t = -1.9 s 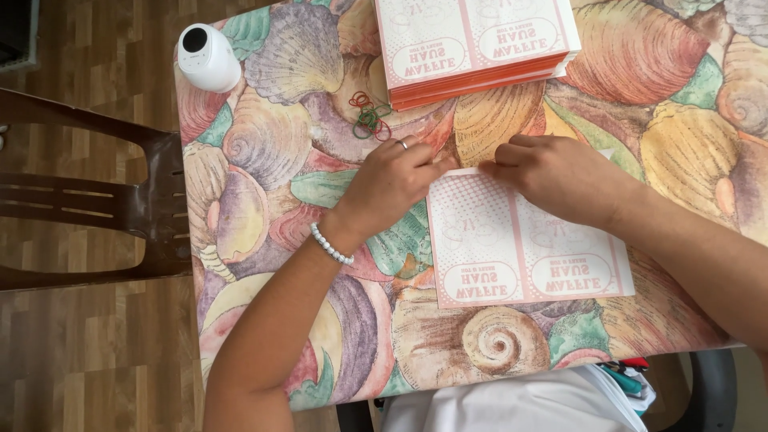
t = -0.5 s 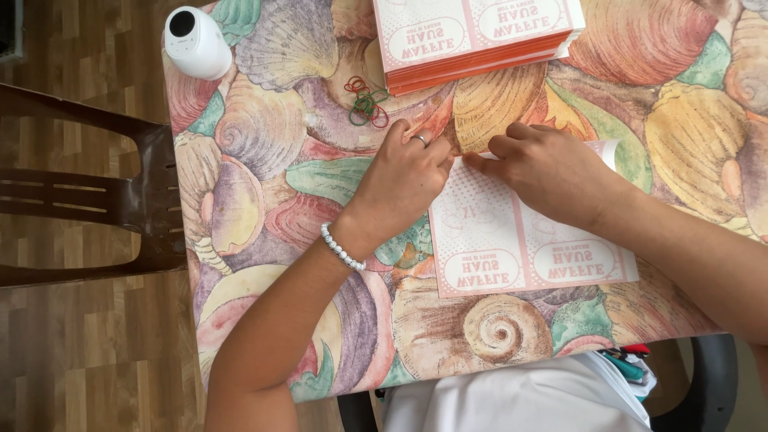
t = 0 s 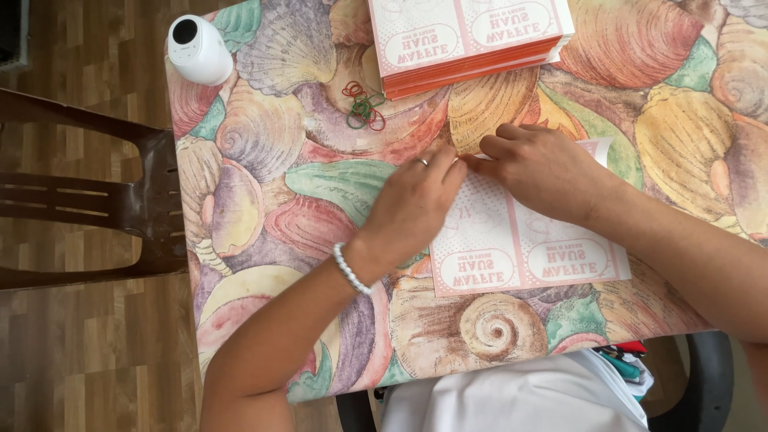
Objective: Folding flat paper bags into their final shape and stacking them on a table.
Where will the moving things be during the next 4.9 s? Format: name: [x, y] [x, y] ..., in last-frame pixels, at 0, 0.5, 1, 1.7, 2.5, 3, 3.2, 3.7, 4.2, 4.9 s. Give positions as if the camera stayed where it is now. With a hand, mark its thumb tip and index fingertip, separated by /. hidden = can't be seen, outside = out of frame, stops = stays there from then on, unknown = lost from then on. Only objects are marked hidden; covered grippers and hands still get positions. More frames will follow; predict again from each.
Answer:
left hand: [445, 175]/[453, 166] [447, 187]/[460, 161] [452, 190]/[475, 156] [457, 181]/[491, 152] [493, 177]/[509, 146] [490, 178]/[530, 149] [491, 176]/[530, 150] [497, 176]/[539, 149] [492, 181]/[535, 149] [447, 185]/[469, 157]
right hand: [491, 167]/[485, 166] [517, 165]/[513, 164] [514, 166]/[527, 167] [557, 160]/[541, 155] [585, 156]/[577, 159] [592, 158]/[559, 148] [592, 158]/[560, 149] [588, 153]/[568, 150] [623, 142]/[607, 148] [551, 163]/[542, 162]

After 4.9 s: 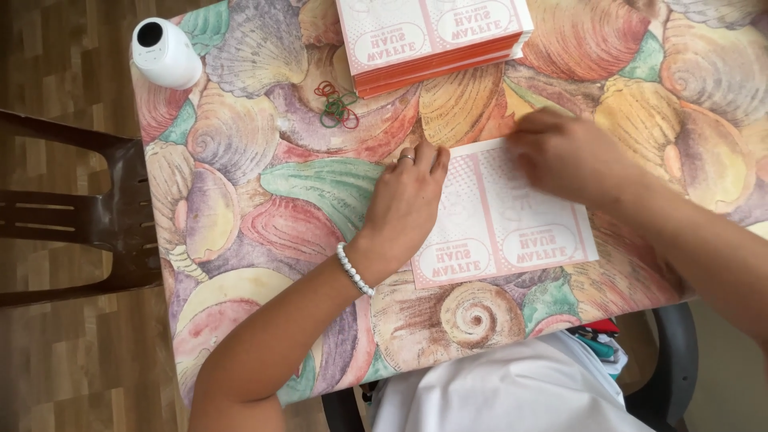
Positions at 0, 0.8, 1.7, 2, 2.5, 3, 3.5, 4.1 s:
orange and white Waffle Haus paper bag: [494, 208] [495, 208] [559, 108] [536, 125] [510, 211] [486, 215] stops
left hand: [422, 179]/[441, 151] [504, 184]/[499, 133] [483, 129]/[486, 112] [484, 132]/[466, 152] [366, 142]/[365, 125] [414, 187]/[402, 159] [414, 186]/[397, 147] [413, 187]/[407, 154]
right hand: [519, 154]/[511, 154] [547, 132]/[538, 140] [726, 5]/outside [453, 82]/[462, 69] [432, 122]/[425, 115] [415, 145]/[409, 136] [418, 149]/[413, 143] [431, 156]/[438, 157]

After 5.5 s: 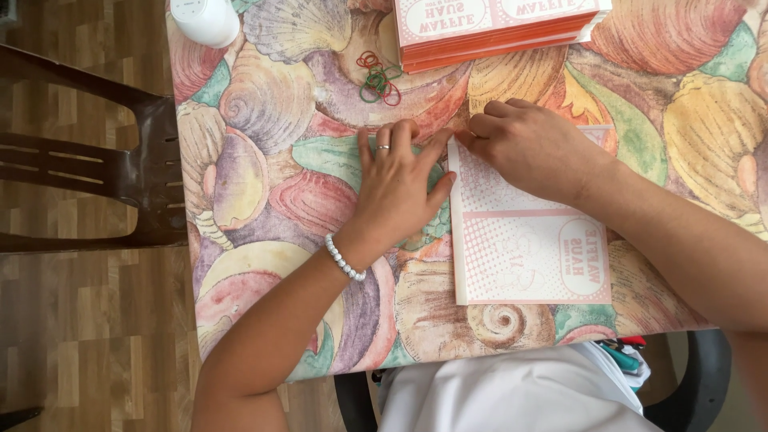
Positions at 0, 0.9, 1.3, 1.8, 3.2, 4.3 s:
left hand: [448, 174]/[444, 131] [452, 173]/[475, 134] [458, 164]/[481, 127] [463, 166]/[496, 134] [466, 165]/[508, 136] [470, 161]/[469, 136]
right hand: [476, 141]/[481, 148] [591, 138]/[549, 128] [592, 148]/[552, 141] [590, 149]/[551, 137] [605, 150]/[580, 136] [596, 127]/[574, 128]

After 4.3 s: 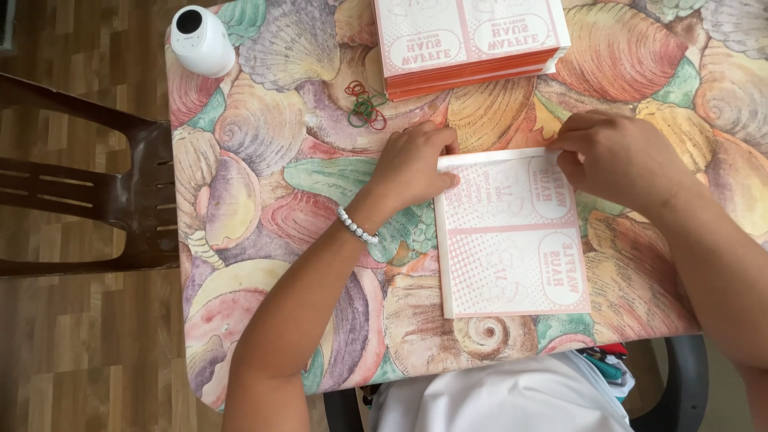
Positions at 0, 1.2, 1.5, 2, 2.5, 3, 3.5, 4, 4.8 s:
orange and white Waffle Haus paper bag: [511, 230] [528, 164] [512, 166] [461, 149] [520, 164] [528, 166] [518, 169] [499, 183] [475, 198]
left hand: [454, 181]/[452, 157] [443, 124]/[453, 120] [418, 87]/[431, 87] [438, 109]/[446, 80] [476, 176]/[462, 118] [477, 154]/[480, 135] [470, 148]/[473, 141] [464, 141]/[463, 137] [452, 132]/[451, 128]
right hand: [566, 148]/[547, 150] [592, 135]/[584, 112] [606, 136]/[580, 130] [595, 162]/[598, 10] [516, 176]/[520, 131] [519, 175]/[526, 141] [515, 185]/[521, 146] [551, 178]/[585, 154] [532, 201]/[535, 173]

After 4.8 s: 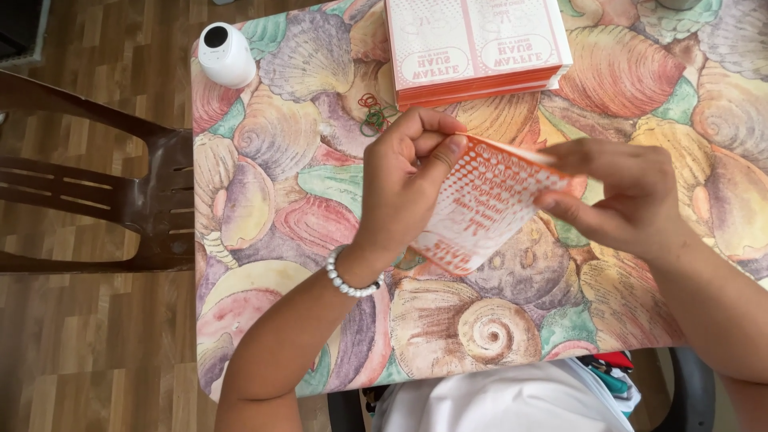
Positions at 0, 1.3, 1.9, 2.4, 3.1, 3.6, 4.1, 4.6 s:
orange and white Waffle Haus paper bag: [482, 202] [505, 187] [469, 196] [472, 205] [488, 170] [497, 171] [525, 189] [513, 151]
left hand: [462, 139]/[461, 135] [464, 146]/[461, 141] [464, 146]/[465, 146] [461, 142]/[462, 143] [443, 137]/[441, 136] [453, 147]/[451, 149] [475, 155]/[474, 155] [455, 143]/[456, 132]
right hand: [537, 205]/[540, 179] [561, 155]/[582, 144] [512, 255]/[517, 215] [535, 234]/[535, 211] [557, 181]/[570, 147] [573, 162]/[578, 155] [602, 138]/[612, 135] [481, 203]/[499, 178]

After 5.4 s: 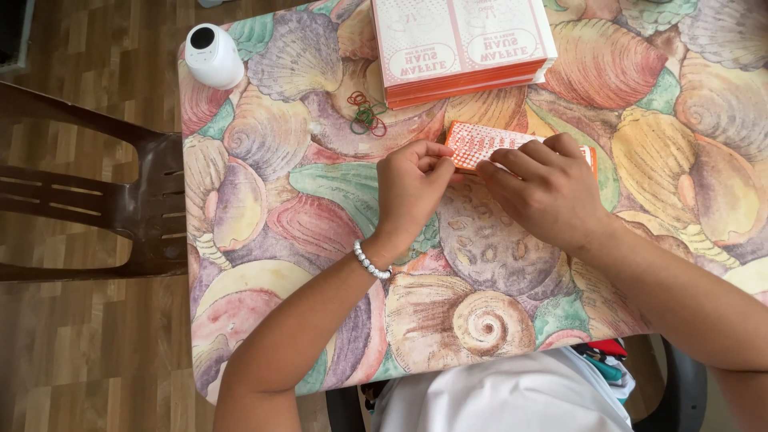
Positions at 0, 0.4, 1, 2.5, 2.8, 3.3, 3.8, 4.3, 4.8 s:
orange and white Waffle Haus paper bag: [516, 150] [524, 180] [517, 178] [523, 179] [520, 177] [518, 179] [520, 179] [512, 178] [520, 184]
left hand: [450, 166]/[459, 161] [476, 180]/[479, 174] [481, 229]/[483, 177] [483, 232]/[478, 176] [477, 232]/[478, 173] [482, 232]/[480, 175] [480, 214]/[460, 168] [455, 175]/[445, 159] [474, 158]/[472, 155]
right hand: [490, 168]/[490, 169] [514, 230]/[506, 219] [544, 215]/[524, 212] [582, 197]/[570, 194] [501, 178]/[488, 171] [573, 137]/[557, 130] [563, 215]/[548, 212] [567, 196]/[551, 212] [547, 152]/[552, 150]

